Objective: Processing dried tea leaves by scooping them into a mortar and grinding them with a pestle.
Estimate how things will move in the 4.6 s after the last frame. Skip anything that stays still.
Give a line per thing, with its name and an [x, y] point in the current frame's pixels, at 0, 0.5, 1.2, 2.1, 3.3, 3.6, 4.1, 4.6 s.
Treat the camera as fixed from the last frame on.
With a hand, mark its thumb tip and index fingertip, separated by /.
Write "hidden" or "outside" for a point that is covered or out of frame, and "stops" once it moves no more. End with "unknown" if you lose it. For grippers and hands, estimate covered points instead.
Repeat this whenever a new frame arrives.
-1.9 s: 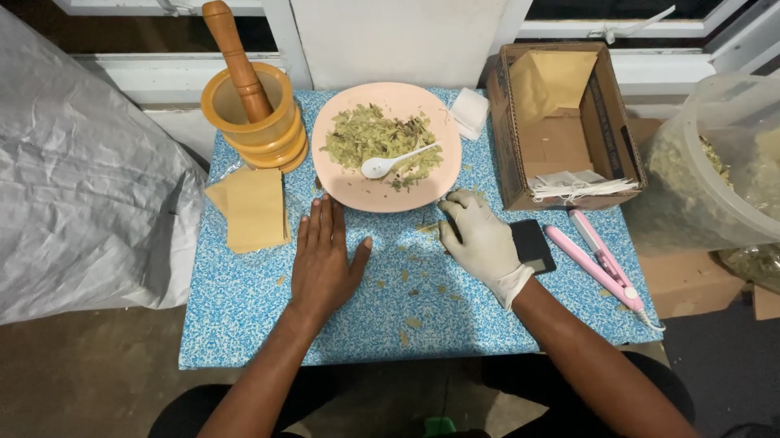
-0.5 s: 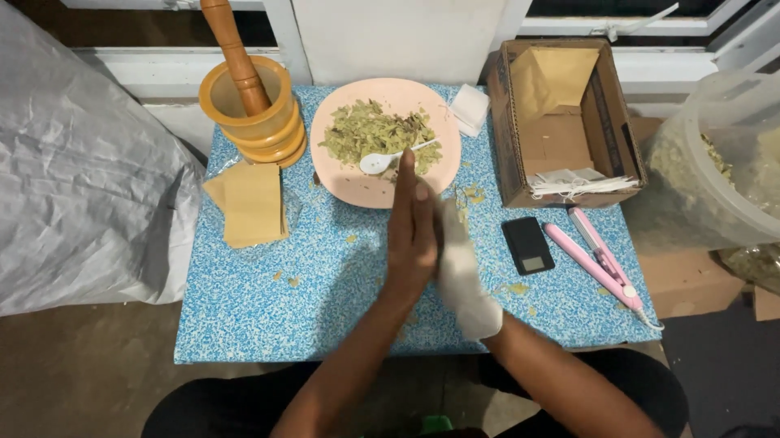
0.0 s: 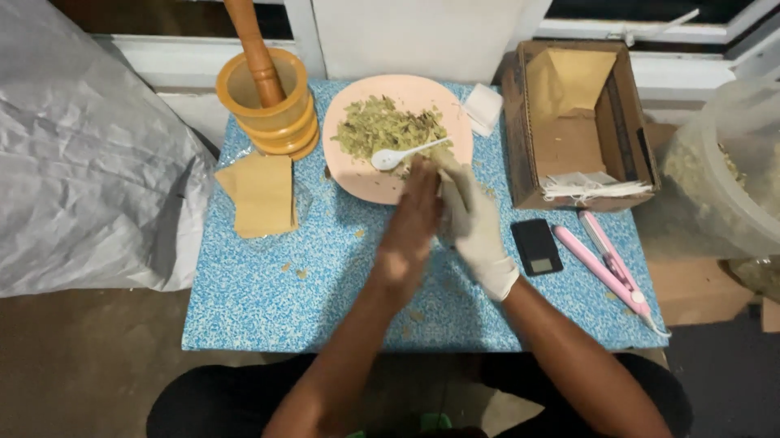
wooden mortar: [269, 106] [269, 106] [272, 100] [272, 69] [449, 235] [450, 242] [444, 239] [445, 235]
wooden pestle: [255, 51] [255, 51] [262, 51] [271, 29] [476, 198] [467, 194] [429, 192] [417, 192]
left hand: [392, 158]/[412, 154] [304, 150]/[234, 114] [306, 115]/[198, 85] [317, 85]/[204, 41] [465, 283]/[418, 188] [461, 287]/[410, 190] [443, 279]/[402, 175] [441, 221]/[435, 180]
right hand: [446, 183]/[437, 154] [443, 209]/[430, 184] [448, 210]/[431, 192] [450, 212]/[434, 196] [484, 189]/[470, 170] [471, 189]/[462, 167] [425, 187]/[431, 188] [416, 206]/[417, 176]

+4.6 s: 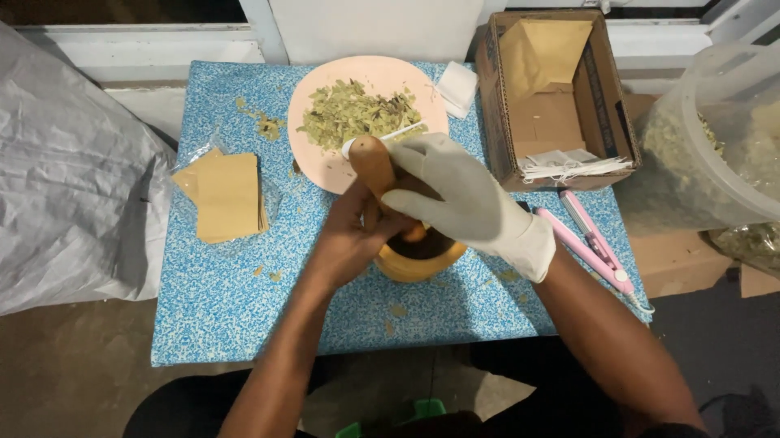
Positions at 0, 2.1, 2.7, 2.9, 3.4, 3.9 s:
wooden pestle: [385, 185] [382, 189] [379, 190] [381, 190] [380, 186] [293, 117]
left hand: [414, 213]/[405, 169] [410, 202]/[411, 192] [404, 199]/[407, 195] [405, 200]/[409, 191] [408, 198]/[412, 180] [326, 125]/[337, 106]

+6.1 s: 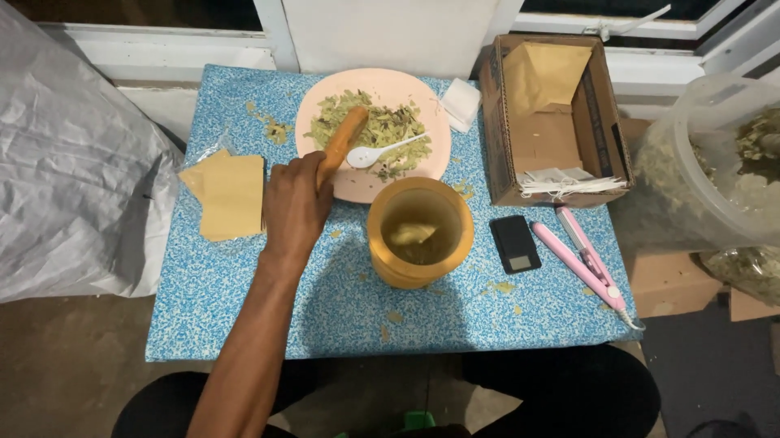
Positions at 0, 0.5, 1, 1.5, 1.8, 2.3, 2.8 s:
handful of dried tea leaves: hidden hidden hidden [447, 169] [418, 214] [416, 234] [412, 242]
left hand: [328, 187]/[322, 157] [347, 164]/[324, 138] [421, 292]/[386, 161] [363, 242]/[355, 145] [327, 189]/[376, 133] [363, 186]/[416, 149] [349, 181]/[421, 151]

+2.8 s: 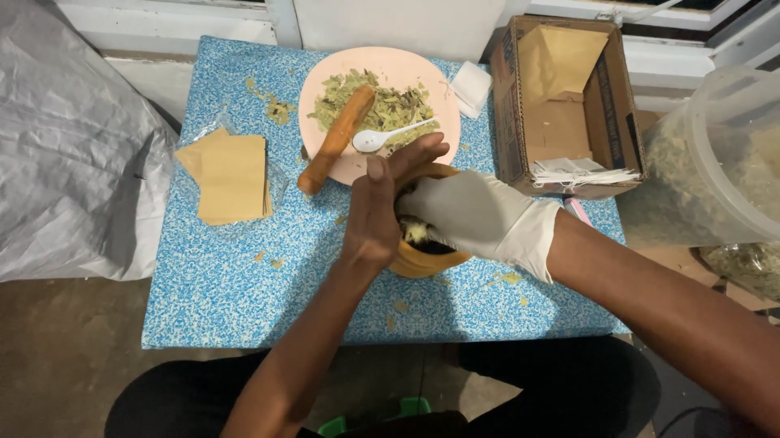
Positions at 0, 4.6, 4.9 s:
handful of dried tea leaves: hidden [710, 46] [503, 139]
left hand: [366, 164]/[440, 135] [377, 171]/[427, 152] [380, 171]/[426, 147]
right hand: [397, 212]/[393, 203] [677, 59]/[677, 24] [499, 147]/[478, 141]

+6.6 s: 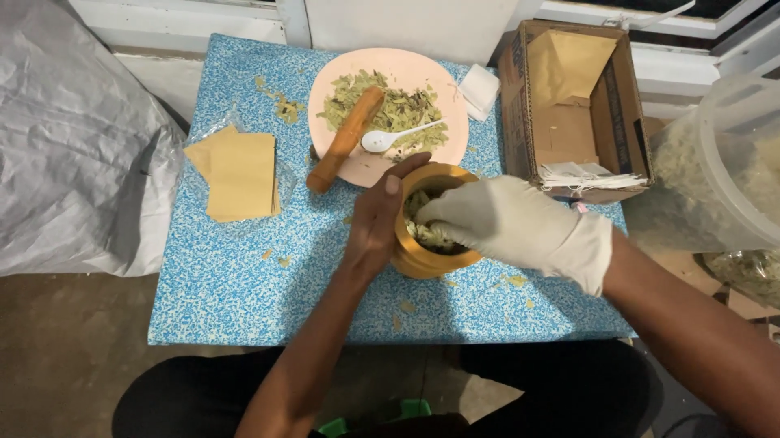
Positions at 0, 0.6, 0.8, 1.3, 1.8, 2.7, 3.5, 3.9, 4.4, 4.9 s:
wooden pestle: [346, 139] [346, 139] [346, 139] [341, 138] [321, 8] [446, 203] [453, 207] [485, 173] [493, 191] [475, 189]
left hand: [390, 181]/[424, 151] [391, 197]/[426, 169] [399, 208]/[421, 161] [410, 211]/[423, 160] [401, 211]/[425, 164] [440, 280]/[401, 152] [443, 278]/[413, 159] stops
right hand: [429, 216]/[420, 220] [372, 136]/[354, 122] [354, 159]/[326, 146] [348, 179]/[327, 175] [370, 34]/[367, 41] [461, 155]/[450, 180] [463, 174]/[456, 191] [484, 166]/[470, 191] [477, 165]/[464, 192] [464, 171]/[455, 200]

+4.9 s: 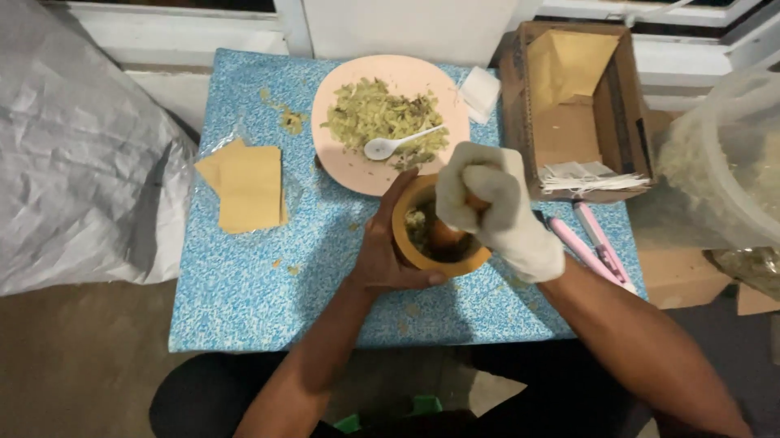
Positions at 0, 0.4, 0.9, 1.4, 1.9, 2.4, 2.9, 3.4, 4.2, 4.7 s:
wooden pestle: [458, 219] [461, 197] [469, 215] [437, 203] [450, 224] [469, 216] [432, 220] [461, 233] [440, 215] [437, 228]
left hand: [444, 281]/[407, 168] [444, 281]/[405, 169] [447, 280]/[408, 171] [444, 279]/[400, 176] [449, 285]/[409, 174] [446, 283]/[405, 176] [439, 279]/[401, 175] [440, 282]/[405, 176] [447, 281]/[409, 175] [441, 277]/[412, 186]
right hand: [460, 184]/[452, 211] [480, 173]/[464, 200] [489, 165]/[474, 193] [401, 201]/[402, 215] [461, 183]/[450, 210] [451, 175]/[448, 196] [424, 190]/[425, 230] [451, 178]/[454, 225] [448, 177]/[435, 209] [396, 182]/[399, 196]

